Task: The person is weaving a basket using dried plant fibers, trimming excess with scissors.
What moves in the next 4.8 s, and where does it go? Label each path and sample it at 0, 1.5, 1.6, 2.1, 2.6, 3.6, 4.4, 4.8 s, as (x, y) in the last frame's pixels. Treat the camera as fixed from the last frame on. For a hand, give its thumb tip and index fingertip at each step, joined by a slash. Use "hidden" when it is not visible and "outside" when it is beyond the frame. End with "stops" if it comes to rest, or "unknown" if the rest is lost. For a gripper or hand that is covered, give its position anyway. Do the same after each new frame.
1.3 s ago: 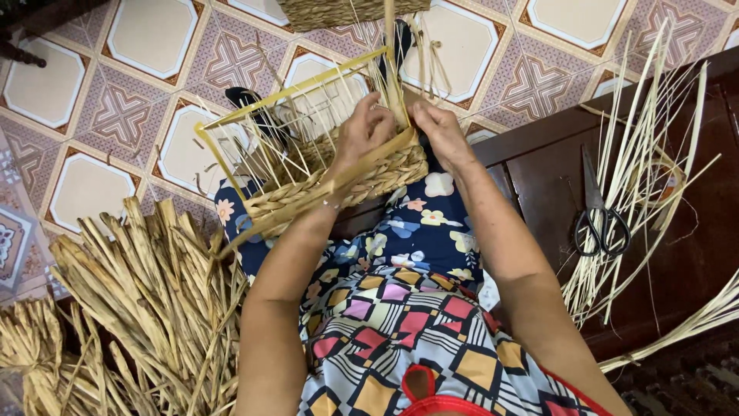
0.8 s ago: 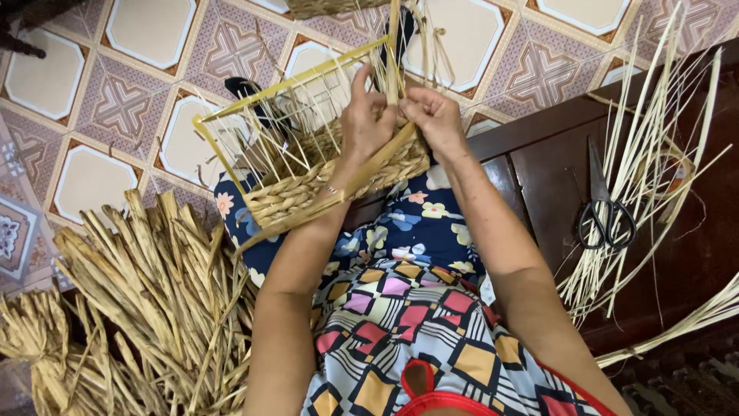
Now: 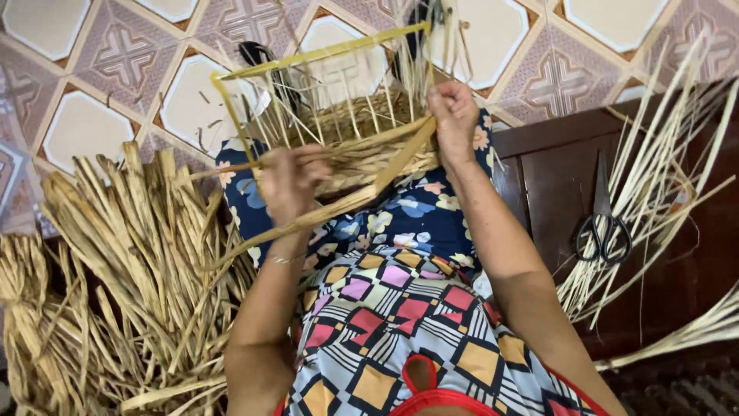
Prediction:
partly woven basket with yellow frame: (335, 121) (322, 113) (323, 115) (324, 113) (326, 110) (333, 114) (324, 112) (324, 109)
long dried fiber strand: (335, 208) (333, 222) (329, 221) (394, 109) (412, 120) (385, 104) (312, 128) (323, 154)
shorter dried fiber strand: (260, 163) (269, 124) (269, 124) (269, 124) (269, 124) (269, 124) (240, 173) (259, 224)
left hand: (287, 149)/(303, 156) (385, 147)/(376, 154) (386, 123)/(375, 123) (365, 112)/(364, 112) (408, 134)/(413, 114) (367, 112)/(356, 88) (400, 89)/(391, 96) (386, 123)/(404, 123)
right hand: (432, 90)/(438, 89) (417, 111)/(411, 104) (415, 115)/(409, 103) (419, 113)/(415, 108) (425, 114)/(418, 109) (419, 117)/(417, 108) (427, 112)/(426, 110) (425, 109)/(420, 105)

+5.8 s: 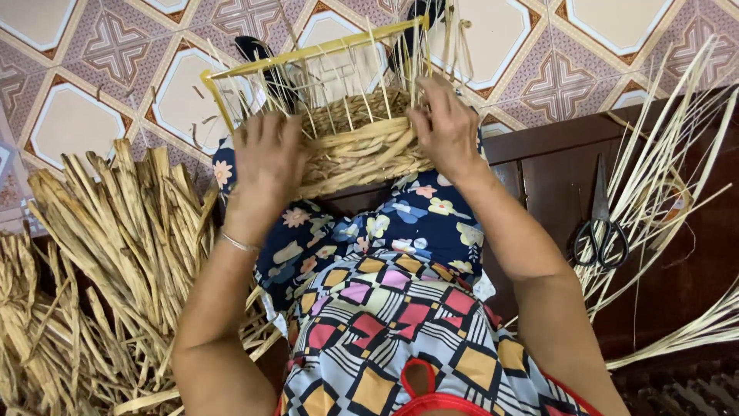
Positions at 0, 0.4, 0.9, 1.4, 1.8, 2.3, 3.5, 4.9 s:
long dried fiber strand: (387, 156) (278, 144) (291, 50) (304, 114) (372, 137) (359, 145) (362, 175) (308, 73)
shorter dried fiber strand: (346, 138) (358, 146) (275, 117) (271, 225) (364, 175) (364, 175) (227, 149) (224, 228)
left hand: (321, 145)/(306, 139) (333, 157)/(339, 149) (393, 123)/(390, 114) (394, 155)/(394, 143) (347, 152)/(348, 147) (348, 178)/(343, 171) (348, 149)/(333, 124) (361, 123)/(365, 127)
right hand: (409, 105)/(415, 92) (403, 128)/(396, 116) (410, 119)/(409, 116) (399, 118)/(398, 115) (399, 111)/(406, 113) (395, 121)/(386, 109) (388, 130)/(388, 129) (382, 129)/(382, 123)

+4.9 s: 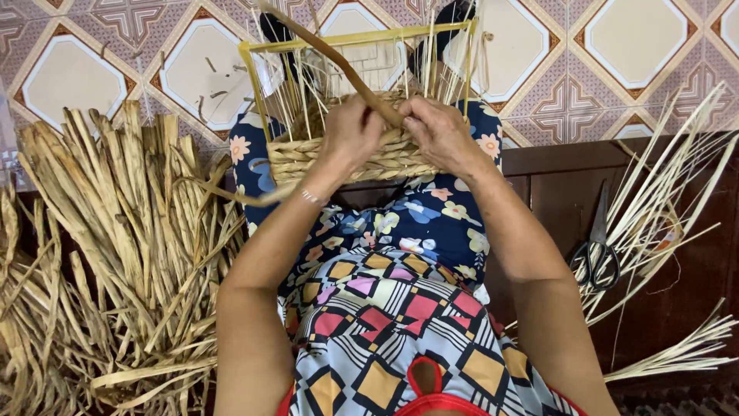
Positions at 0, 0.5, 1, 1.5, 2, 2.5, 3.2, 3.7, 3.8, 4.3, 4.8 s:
partly woven basket with yellow frame: (363, 104) (371, 105) (369, 102) (371, 103) (377, 105) (379, 106) (374, 110) (370, 110) (370, 109) (376, 109) (382, 108)
long dried fiber strand: (335, 58) (368, 218) (364, 223) (356, 121) (384, 50) (405, 64) (435, 69) (399, 77) (401, 78) (403, 82) (374, 120)
shorter dried fiber strand: (260, 201) (359, 125) (343, 136) (319, 141) (334, 150) (312, 156) stops
left hand: (381, 115)/(385, 120) (349, 134)/(344, 113) (373, 187)/(352, 155) (320, 131)/(329, 122) (367, 111)/(375, 91) (362, 108)/(368, 93) (361, 131)/(358, 127) (317, 148)/(323, 149) (324, 151)/(329, 151) (325, 145)/(331, 153) (318, 164)/(319, 155)
right hand: (402, 123)/(403, 118) (393, 130)/(394, 126) (389, 110)/(392, 98) (381, 133)/(377, 122) (385, 114)/(386, 108) (387, 120)/(389, 85) (384, 121)/(386, 112) (381, 126)/(384, 118) (381, 126)/(383, 118) (386, 116)/(391, 107) (397, 113)/(393, 96)

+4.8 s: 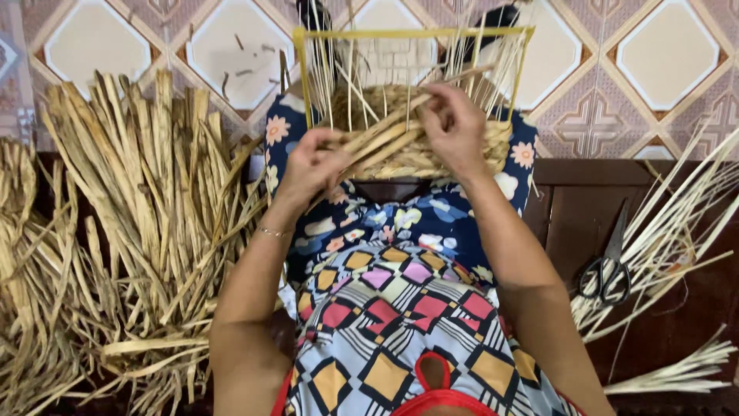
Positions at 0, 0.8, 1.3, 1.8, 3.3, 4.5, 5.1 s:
long dried fiber strand: (398, 116) (288, 96) (285, 105) (289, 111) (362, 165) (268, 71) (360, 132)
shorter dried fiber strand: (375, 143) (346, 146) (332, 148) (365, 77) (365, 138) (374, 146) (361, 169)
left hand: (340, 153)/(341, 144) (276, 145)/(258, 128) (238, 172)/(238, 174) (385, 116)/(372, 128) (349, 147)/(342, 145) (370, 126)/(375, 133) (333, 146)/(333, 134)
right hand: (425, 111)/(423, 94) (407, 124)/(407, 110) (396, 135)/(396, 130) (405, 128)/(407, 121) (388, 111)/(400, 94) (393, 123)/(389, 124) (381, 119)/(388, 125)

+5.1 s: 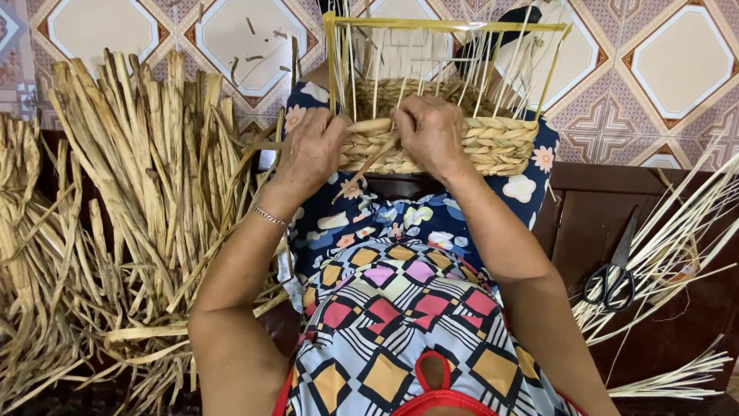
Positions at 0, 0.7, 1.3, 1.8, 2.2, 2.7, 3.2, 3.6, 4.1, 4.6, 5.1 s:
partly woven basket with yellow frame: (439, 98) (434, 107) (444, 116) (417, 119) (418, 117) (417, 114) (430, 110) (437, 108) (443, 104) (445, 101) (447, 98)
long dried fiber strand: (369, 125) (368, 140) (353, 219) (352, 201) (341, 210) (334, 217) (330, 217) (340, 209) (347, 200) (350, 195) (350, 195)
shorter dried fiber strand: (369, 163) (355, 115) (373, 109) hidden hidden hidden hidden hidden hidden hidden hidden
bent dried fiber strand: hidden hidden hidden hidden (210, 101) (276, 108) (110, 183) (307, 130) (255, 141) (277, 133) (281, 132)
left hand: (342, 138)/(344, 126) (366, 118)/(366, 111) (389, 144)/(390, 143) (357, 142)/(342, 136) (249, 118)/(245, 127) (264, 112)/(260, 115) (166, 128)/(164, 140) (279, 133)/(278, 131) (353, 127)/(347, 124) (380, 134)/(373, 124) (377, 149)/(376, 125)
right hand: (393, 113)/(400, 119) (383, 130)/(381, 124) (398, 120)/(395, 115) (379, 125)/(392, 131) (380, 123)/(392, 130) (377, 125)/(387, 130) (382, 125)/(393, 128) (390, 122)/(389, 120) (388, 127)/(390, 119) (386, 143)/(391, 139) (385, 109)/(392, 93)

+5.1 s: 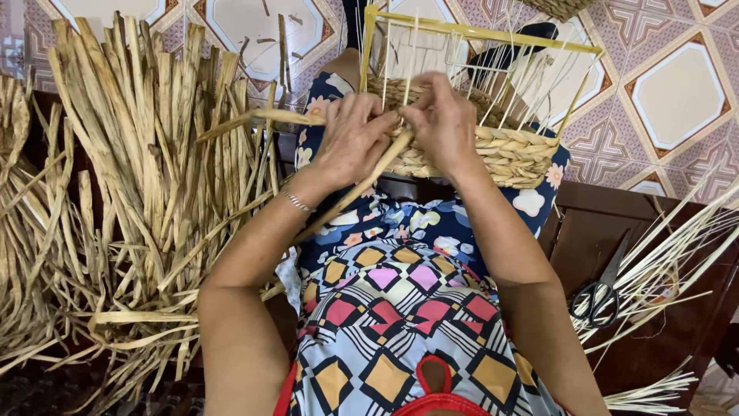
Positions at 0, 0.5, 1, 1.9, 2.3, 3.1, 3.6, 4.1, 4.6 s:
long dried fiber strand: (364, 185) (265, 59) (367, 51) (361, 124) (282, 125) (343, 138) (335, 156) (340, 170) (340, 170)
bent dried fiber strand: (294, 117) (266, 126) (274, 143) (325, 164) (338, 156) (295, 25) (321, 44) (316, 131) (428, 48)
left hand: (391, 145)/(393, 121) (360, 106)/(362, 97) (378, 105)/(382, 106) (352, 122)/(342, 115) (340, 154)/(327, 143) (361, 98)/(367, 94) (367, 101)/(381, 94) (348, 101)/(352, 95) (330, 104)/(332, 96)
right hand: (403, 106)/(413, 90) (391, 127)/(385, 113) (403, 119)/(401, 109) (386, 111)/(394, 119) (381, 105)/(376, 96) (388, 101)/(394, 88) (373, 119)/(369, 116) (376, 98)/(353, 45) (563, 21)/(527, 23)

